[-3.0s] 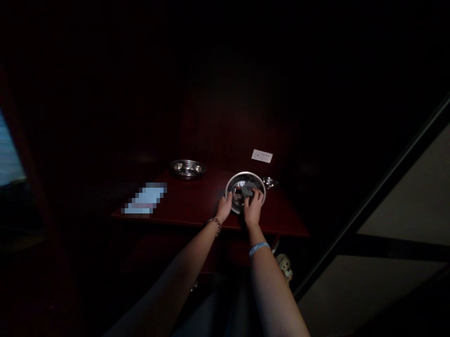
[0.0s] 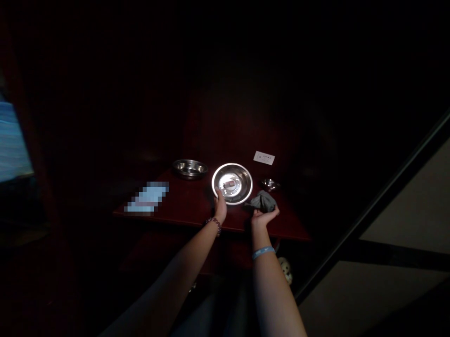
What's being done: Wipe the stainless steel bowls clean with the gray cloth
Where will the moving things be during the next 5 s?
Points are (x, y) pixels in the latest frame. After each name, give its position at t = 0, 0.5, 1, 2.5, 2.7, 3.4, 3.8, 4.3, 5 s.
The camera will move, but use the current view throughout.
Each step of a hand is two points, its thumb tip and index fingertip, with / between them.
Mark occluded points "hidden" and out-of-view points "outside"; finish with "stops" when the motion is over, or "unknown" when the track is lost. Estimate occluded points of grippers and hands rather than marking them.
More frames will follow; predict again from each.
large stainless steel bowl: (232, 183) (227, 181) hidden (242, 183) (241, 182) (243, 184) (244, 184) (247, 185) (249, 184)
gray cloth: (263, 202) (249, 201) (244, 199) (248, 200) (248, 200) (248, 201) (250, 201) stops
right hand: (274, 206)/(264, 194) (257, 200)/(254, 196) (245, 200)/(246, 198) (246, 194)/(240, 199) (240, 195)/(238, 199) (244, 200)/(246, 202) (247, 200)/(248, 201) (250, 199)/(250, 200) (241, 197)/(241, 199)

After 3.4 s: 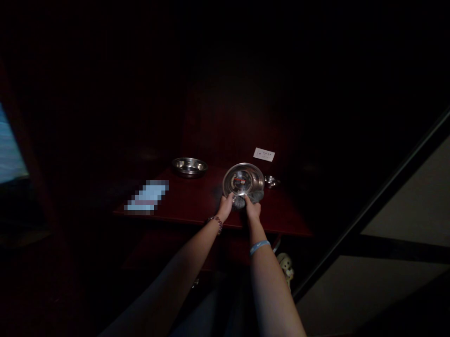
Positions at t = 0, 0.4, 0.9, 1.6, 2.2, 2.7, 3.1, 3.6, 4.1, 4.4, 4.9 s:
left hand: (234, 193)/(235, 190) (235, 193)/(236, 188) (243, 198)/(243, 198) (239, 196)/(243, 200) (234, 191)/(238, 197) (235, 190)/(239, 193) (242, 196)/(244, 195) (232, 189)/(236, 191) (232, 187)/(236, 190) (245, 194)/(245, 190) (232, 189)/(236, 189)

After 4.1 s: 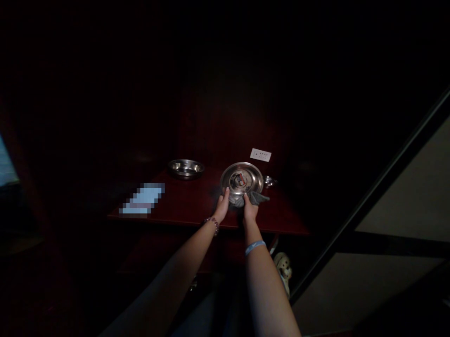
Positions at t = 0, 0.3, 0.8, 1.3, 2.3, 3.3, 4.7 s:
left hand: (229, 188)/(233, 191) (241, 195)/(241, 191) (229, 190)/(232, 190) (239, 195)/(239, 192) (232, 195)/(232, 191) (234, 194)/(232, 187) (228, 188)/(230, 187)

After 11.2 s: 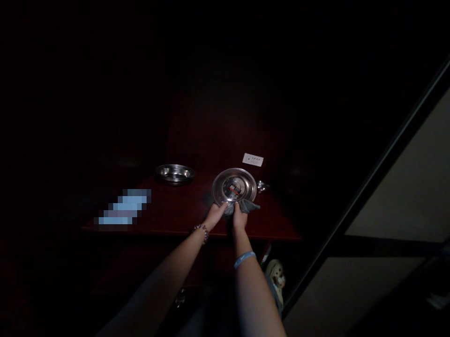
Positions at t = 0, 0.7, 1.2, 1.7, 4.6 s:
large stainless steel bowl: (234, 188) (228, 192) (235, 199) (233, 197) (225, 190)
gray cloth: (244, 206) (258, 204) (243, 195) (226, 198) (251, 198)
left hand: (229, 203)/(230, 200) (216, 195)/(218, 195) (221, 194)/(223, 195) (218, 193)/(225, 194) (210, 191)/(218, 189)
right hand: (237, 204)/(236, 202) (249, 202)/(260, 204) (235, 200)/(238, 198) (221, 207)/(219, 200) (247, 198)/(240, 202)

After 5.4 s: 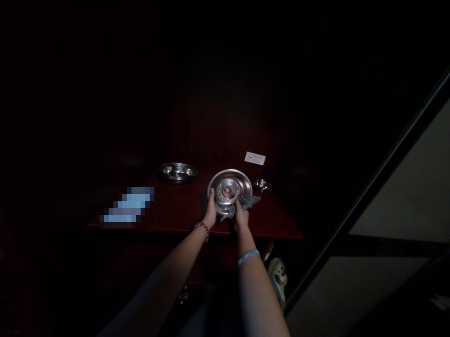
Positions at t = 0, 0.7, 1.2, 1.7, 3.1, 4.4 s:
left hand: (213, 189)/(218, 186) (228, 196)/(229, 196) (224, 201)/(226, 202) (223, 199)/(226, 201) (225, 199)/(227, 199) (218, 193)/(220, 194)

